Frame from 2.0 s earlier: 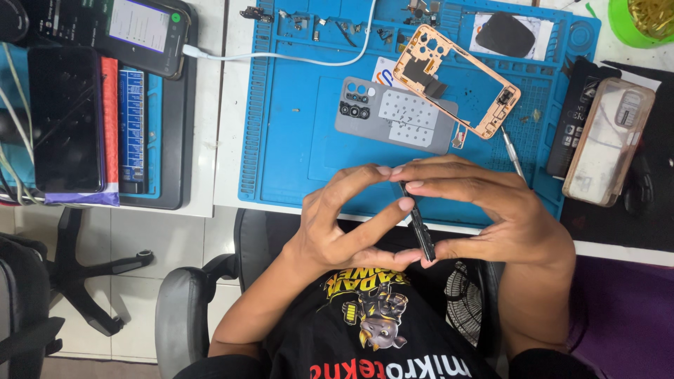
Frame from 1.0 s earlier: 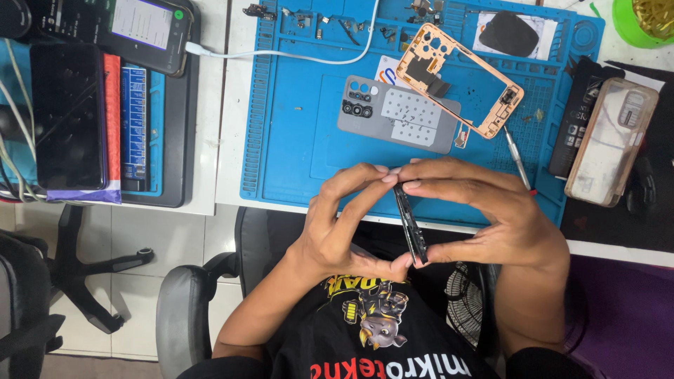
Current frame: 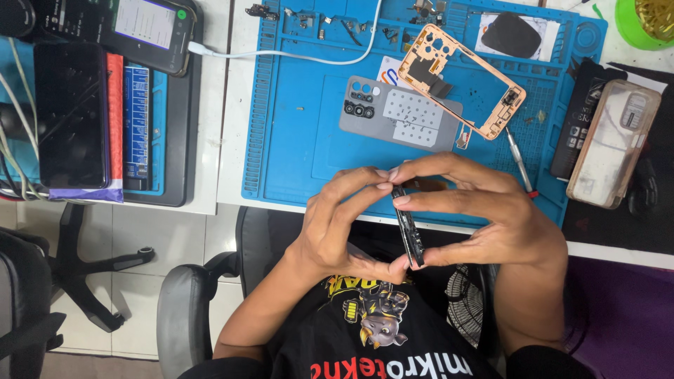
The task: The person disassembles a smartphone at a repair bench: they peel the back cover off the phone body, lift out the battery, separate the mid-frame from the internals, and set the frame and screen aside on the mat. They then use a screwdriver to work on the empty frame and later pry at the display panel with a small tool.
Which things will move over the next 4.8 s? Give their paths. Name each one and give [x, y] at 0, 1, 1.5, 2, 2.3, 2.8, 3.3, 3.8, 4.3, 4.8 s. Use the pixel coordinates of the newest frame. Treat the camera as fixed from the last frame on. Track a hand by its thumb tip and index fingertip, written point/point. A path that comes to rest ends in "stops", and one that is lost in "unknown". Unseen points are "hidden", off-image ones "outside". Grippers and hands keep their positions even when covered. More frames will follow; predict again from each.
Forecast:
black phone chassis with battery and circuit board: [409, 225] [403, 225] [402, 227] [405, 228] [406, 228] [421, 227] [422, 220] [443, 216] [452, 211] [444, 216]
left hand: [419, 260]/[383, 187] [410, 253]/[390, 225] [406, 254]/[391, 230] [408, 257]/[392, 234] [410, 254]/[395, 233] [427, 260]/[415, 217] [433, 249]/[419, 213] [456, 255]/[389, 211] [482, 245]/[381, 222] [476, 247]/[367, 221]
right hand: [422, 267]/[404, 203] [416, 265]/[400, 191] [412, 266]/[397, 199] [415, 267]/[401, 199] [417, 264]/[404, 196] [440, 267]/[434, 189] [666, 112]/outside [574, 46]/[572, 32] [466, 211]/[470, 187] [459, 225]/[465, 203]

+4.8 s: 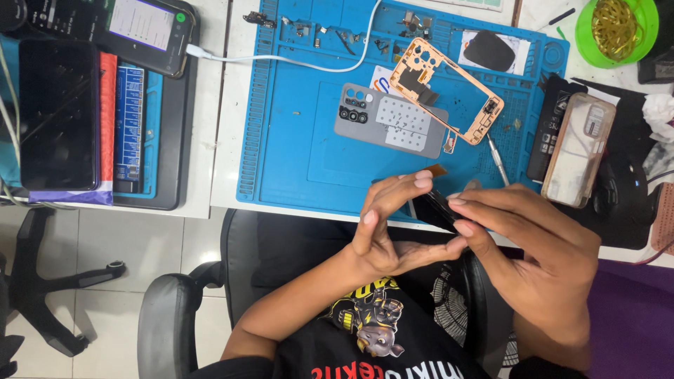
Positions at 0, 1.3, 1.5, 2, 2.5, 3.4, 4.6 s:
black phone chassis with battery and circuit board: [442, 211] [409, 226] [406, 226] [408, 223] [409, 223] [414, 216] [418, 217]
left hand: [468, 241]/[375, 215] [404, 239]/[397, 227] [399, 234]/[395, 227] [390, 237]/[394, 227] [394, 234]/[394, 225] [397, 206]/[391, 205] [438, 254]/[413, 226]
right hand: [456, 219]/[463, 197] [436, 242]/[444, 228] [433, 242]/[441, 229] [432, 242]/[438, 229] [437, 241]/[440, 227] [437, 232]/[440, 220] [444, 235]/[447, 215]

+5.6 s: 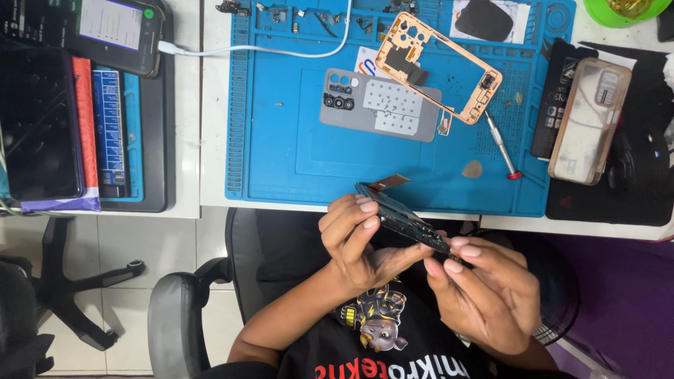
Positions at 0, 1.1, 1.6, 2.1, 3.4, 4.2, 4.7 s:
black phone chassis with battery and circuit board: [405, 220] [401, 218] [390, 226] [353, 245] [353, 207] [363, 201] [369, 200]
phone display panel with silver back: [395, 227] [385, 254] [376, 265] [329, 276] hidden hidden hidden
left hand: [436, 242]/[374, 219] [433, 260]/[354, 256] [419, 273]/[336, 253] [394, 264]/[335, 213] [338, 262]/[377, 149] [349, 259]/[386, 146] [361, 260]/[388, 143]
right hand: [428, 252]/[450, 253] [435, 251]/[448, 232] [420, 269]/[431, 251] [406, 289]/[420, 246] [395, 312]/[424, 262] [422, 289]/[476, 231] [400, 291]/[448, 233]

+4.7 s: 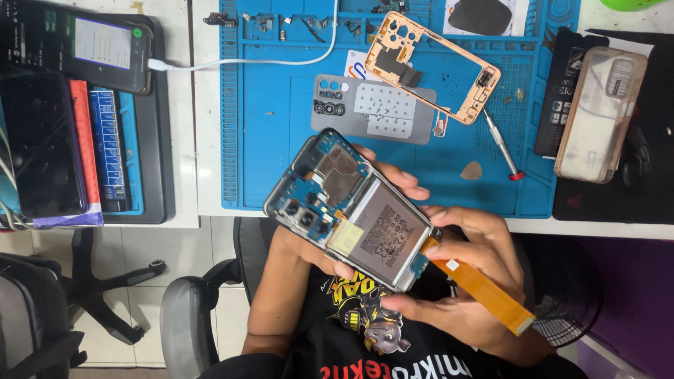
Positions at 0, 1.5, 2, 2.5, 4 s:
black phone chassis with battery and circuit board: [353, 213] [402, 177] [413, 166] [455, 123] [420, 183]
phone display panel with silver back: hidden [384, 184] [392, 186] [363, 175] [256, 132]
left hand: [345, 274]/[371, 154] [417, 236]/[370, 122] [410, 222]/[376, 125] [354, 180]/[386, 161] [283, 158]/[218, 105]
right hand: [388, 303]/[434, 245] [429, 257]/[466, 160] [428, 254]/[490, 164] [449, 228]/[515, 146] [497, 227]/[428, 207]

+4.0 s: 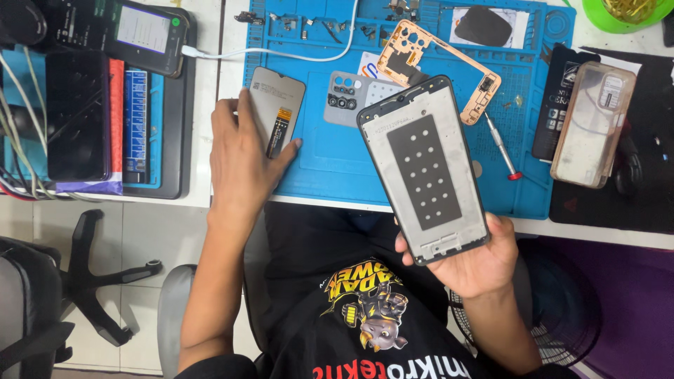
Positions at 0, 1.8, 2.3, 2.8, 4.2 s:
black phone chassis with battery and circuit board: [423, 172] [163, 242] [139, 258] [156, 235] [292, 146]
left hand: [296, 146]/[241, 90] [71, 266]/[158, 168] [66, 268]/[156, 201] [87, 242]/[170, 183] [230, 201]/[301, 107]

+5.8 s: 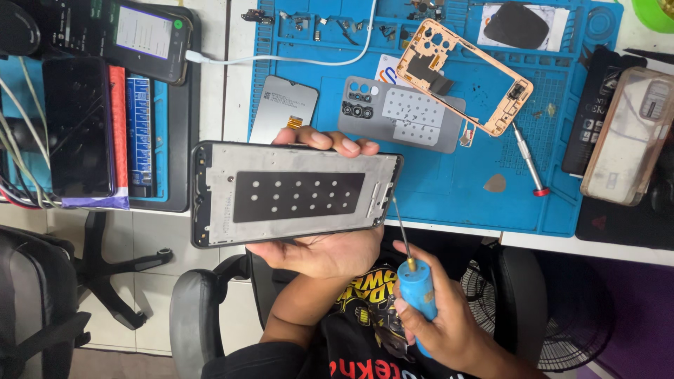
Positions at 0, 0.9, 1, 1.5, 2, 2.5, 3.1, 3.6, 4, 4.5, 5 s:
black phone chassis with battery and circuit board: [297, 195] [322, 123] [327, 118] [355, 127] [378, 157] [395, 184] [383, 205] [378, 219] [382, 228] [350, 253] [353, 257]
blue rotary tool with long metal tip: [417, 295] [475, 260] [476, 259] [477, 251] [492, 238] [551, 204] [607, 204] [602, 217] [582, 203] [561, 187] [516, 189]
left hand: [240, 254]/[295, 148] [250, 131]/[358, 87] [254, 122]/[365, 86] [290, 117]/[394, 98] [318, 137]/[407, 113] [340, 147]/[428, 150] [354, 161]/[406, 206] [364, 174]/[402, 227] [375, 185]/[400, 244] [376, 217]/[363, 249] [387, 217]/[391, 231]
right hand: [395, 302]/[398, 246] [455, 277]/[455, 209] [458, 278]/[457, 209] [460, 273]/[458, 203] [470, 260]/[478, 189] [526, 227]/[534, 152] [594, 220]/[549, 158] [569, 238]/[532, 168] [572, 217]/[533, 157] [565, 216]/[509, 155] [536, 222]/[465, 160]

